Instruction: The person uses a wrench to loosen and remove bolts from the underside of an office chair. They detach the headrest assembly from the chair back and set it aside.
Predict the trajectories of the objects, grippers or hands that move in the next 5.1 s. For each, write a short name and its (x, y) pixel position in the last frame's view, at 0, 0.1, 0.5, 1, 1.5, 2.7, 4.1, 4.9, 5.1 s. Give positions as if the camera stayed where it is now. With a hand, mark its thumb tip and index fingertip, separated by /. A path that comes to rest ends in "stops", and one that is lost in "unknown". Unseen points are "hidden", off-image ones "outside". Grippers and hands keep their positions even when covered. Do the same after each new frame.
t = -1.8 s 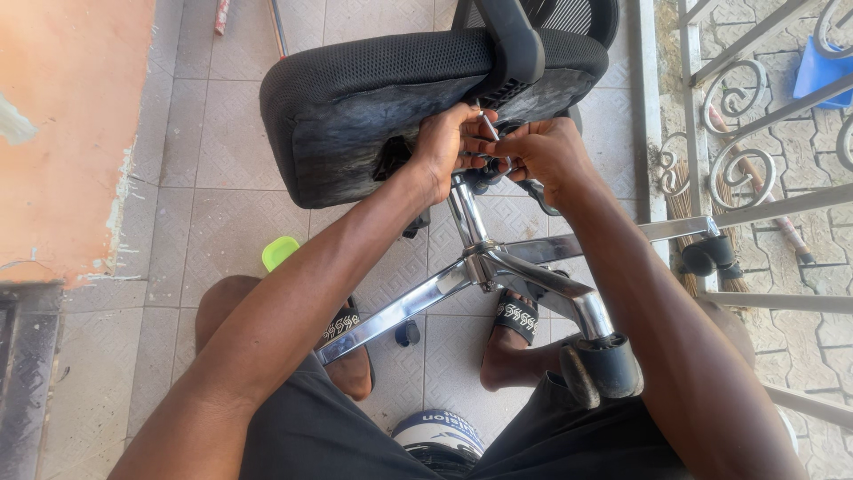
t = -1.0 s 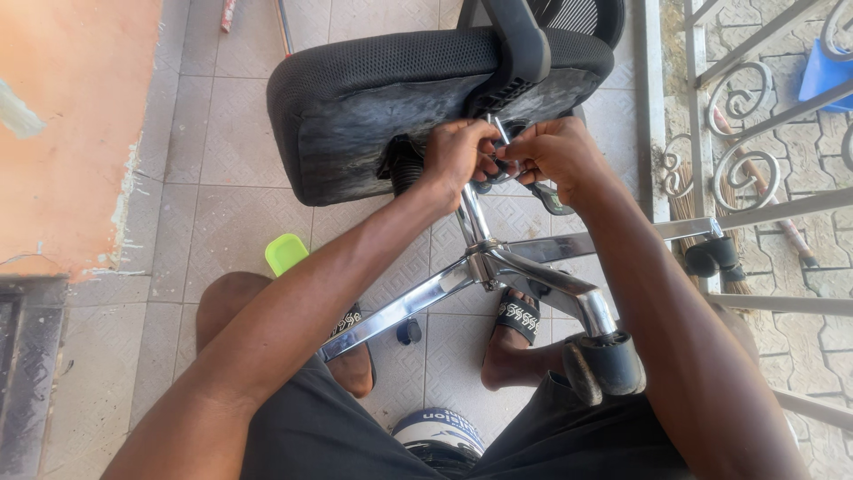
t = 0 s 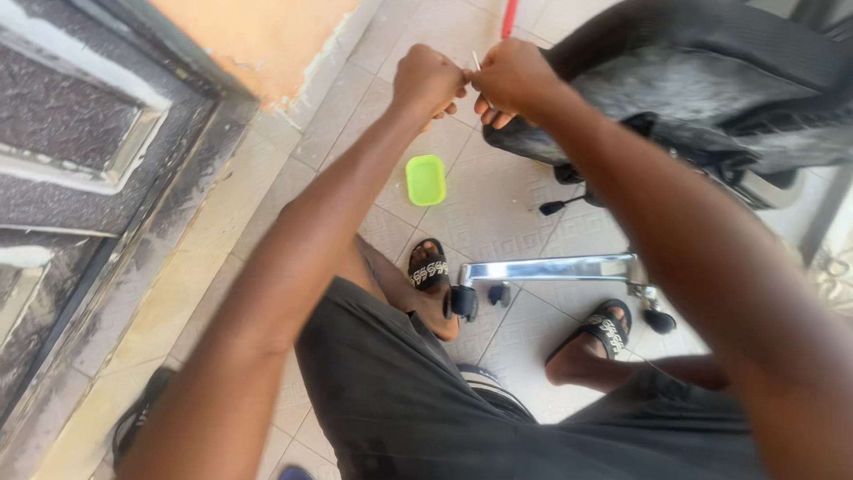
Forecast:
silver L-shaped hex key: (477, 64) (460, 80) (451, 138) (449, 159) (448, 177) (834, 167) (813, 149) stops
small metal bolt: (513, 141) (495, 142) (433, 143) (428, 169) hidden hidden hidden hidden hidden
left hand: (464, 71)/(461, 86) (455, 79)/(442, 88) (440, 147)/(431, 155) (431, 172)/(421, 181) (423, 170)/(420, 181) (800, 175)/(790, 168) (813, 155)/(791, 185) (822, 176)/(801, 205) (802, 172)/(779, 201)
right hand: (478, 80)/(478, 95) (459, 91)/(457, 106) (449, 143)/(449, 149) (436, 176)/(438, 181) (449, 181)/(449, 184) (834, 188)/(807, 183) (807, 155)/(790, 157) stops

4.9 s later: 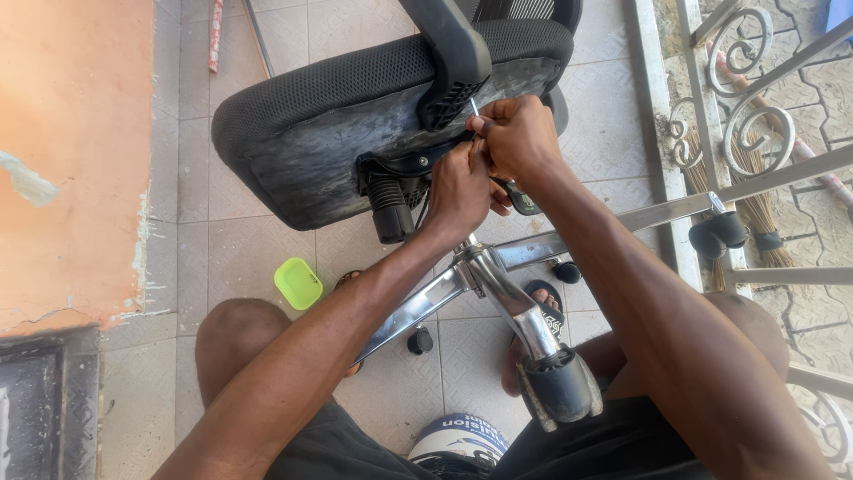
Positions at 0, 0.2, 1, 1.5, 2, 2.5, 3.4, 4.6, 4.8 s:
silver L-shaped hex key: (476, 109) (476, 109) (480, 127) (482, 132) (477, 116) (468, 131) (475, 109) stops
left hand: (485, 138)/(503, 163) (482, 137)/(495, 164) (494, 126)/(494, 137) (493, 112)/(484, 141) (486, 144)/(467, 157) (465, 143)/(458, 151) (472, 113)/(480, 122) (471, 117)/(481, 126) (465, 126)/(476, 134)
right hand: (472, 119)/(474, 128) (474, 117)/(476, 129) (503, 125)/(504, 95) (485, 159)/(484, 162) (481, 118)/(476, 144) (484, 107)/(470, 120) (490, 105)/(482, 103) (483, 112)/(487, 115) (480, 116)/(487, 116)

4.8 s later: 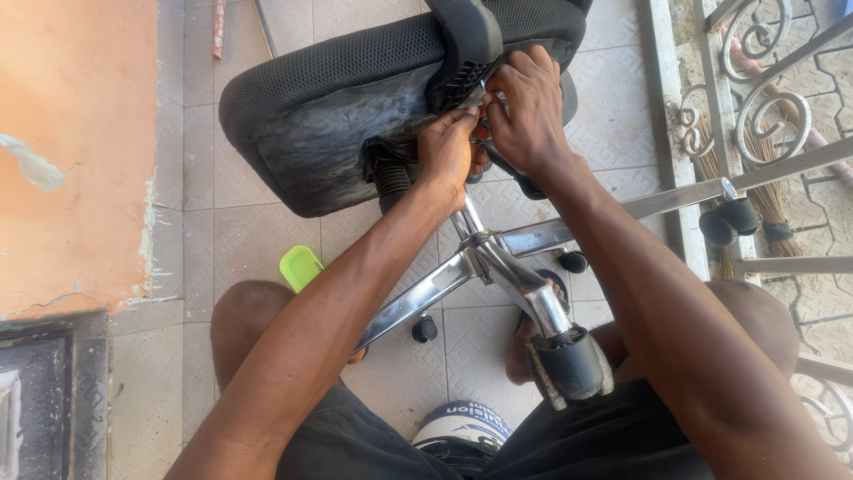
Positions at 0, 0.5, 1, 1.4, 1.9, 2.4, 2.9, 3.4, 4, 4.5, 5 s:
silver L-shaped hex key: (484, 88) (485, 88) (486, 94) (516, 88) (512, 86) (507, 84) hidden hidden (474, 94) (482, 89) (507, 92)
left hand: (475, 108)/(486, 117) (465, 97)/(478, 107) (468, 93)/(480, 108) (474, 95)/(481, 112) (463, 94)/(472, 112) (458, 73)/(470, 108) (463, 57)/(485, 106) (474, 72)/(463, 100) (439, 100)/(448, 121) (454, 113)/(455, 131) (464, 108)/(472, 124)
right hand: (490, 98)/(497, 97) (489, 95)/(495, 96) (494, 95)/(488, 103) (501, 95)/(516, 103) (496, 76)/(501, 93) (491, 74)/(500, 85) (475, 108)/(480, 90) (467, 102)/(476, 96) (453, 92)/(447, 119) (483, 109)/(495, 115) (509, 95)/(498, 84)

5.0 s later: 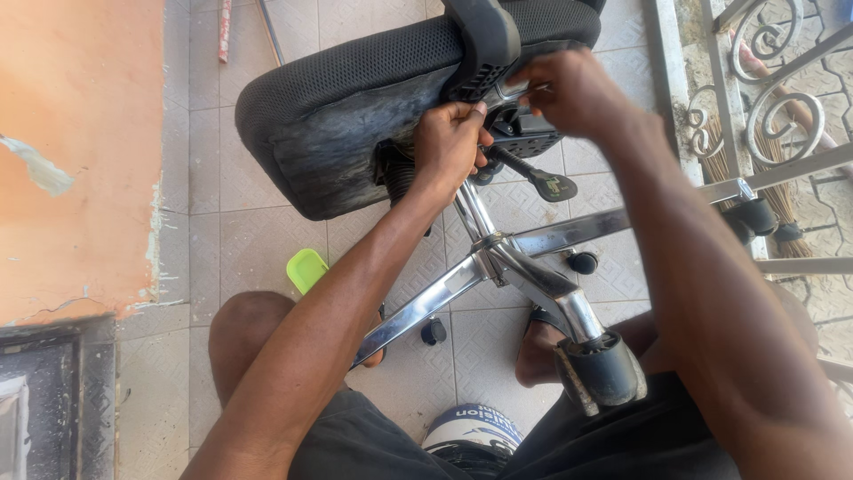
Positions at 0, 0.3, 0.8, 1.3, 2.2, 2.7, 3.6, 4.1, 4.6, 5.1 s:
silver L-shaped hex key: (522, 93) (503, 86) (515, 74) (496, 99) (494, 79) (487, 104) (504, 93) (517, 87) (510, 78) (490, 108)
left hand: (480, 109)/(487, 125) (480, 105)/(488, 120) (455, 93)/(488, 115) (469, 73)/(461, 92) (493, 69)/(429, 16) (489, 76)/(426, 46) (487, 78)/(422, 49) (490, 72)/(421, 29) (478, 78)/(425, 49) (495, 66)/(424, 40)
right hand: (524, 96)/(513, 85) (512, 75)/(521, 69) (528, 70)/(510, 75) (471, 97)/(453, 119) (513, 70)/(509, 90) (481, 115)/(488, 114) (497, 108)/(507, 115) (535, 60)/(534, 74) (526, 58)/(513, 76) (464, 121)/(457, 128)

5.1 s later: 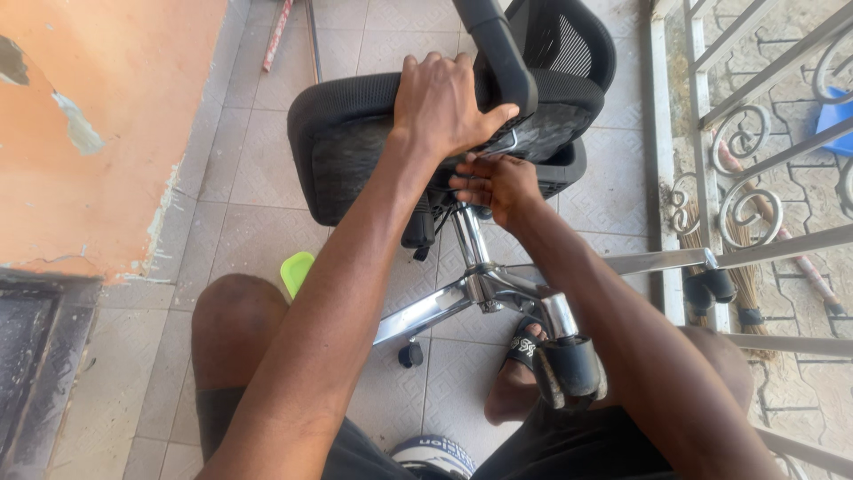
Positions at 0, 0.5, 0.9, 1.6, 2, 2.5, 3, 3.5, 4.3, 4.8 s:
silver L-shaped hex key: (503, 149) (523, 147) (525, 146) (531, 143) (515, 134) (515, 141) (529, 144) (499, 145) (524, 132) (518, 145)
left hand: (513, 114)/(458, 84) (517, 128)/(459, 77) (494, 108)/(457, 101) (499, 108)/(456, 96) (501, 106)/(456, 98) (519, 130)/(465, 101) (516, 130)/(464, 106) (495, 129)/(464, 99) stops
right hand: (479, 156)/(471, 160) (547, 144)/(538, 140) (507, 132)/(512, 144) (558, 132)/(547, 129) (483, 150)/(485, 150) (506, 153)/(483, 160) (535, 130)/(534, 146) (502, 145)/(493, 147) (543, 153)/(531, 136) (527, 163)/(516, 158)

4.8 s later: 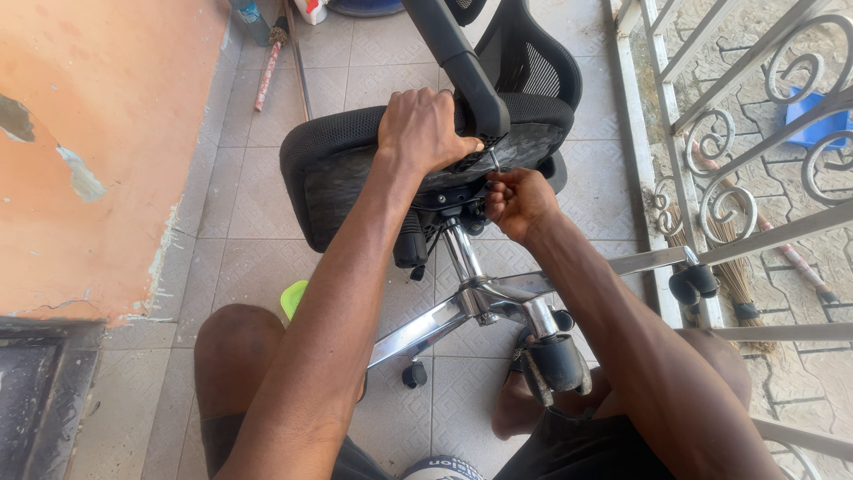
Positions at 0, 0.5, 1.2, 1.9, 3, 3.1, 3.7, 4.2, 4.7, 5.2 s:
silver L-shaped hex key: (496, 163) (479, 170) (493, 159) (510, 160) (491, 152) (490, 154) (490, 157) (492, 162) (500, 159) (495, 149)
right hand: (506, 179)/(496, 175) (482, 187)/(470, 174) (486, 183)/(478, 170) (538, 162)/(525, 144) (505, 169)/(486, 159) (496, 172)/(477, 160) (470, 170)/(472, 168) (490, 180)/(484, 180) (513, 154)/(503, 152) (507, 162)/(509, 148)

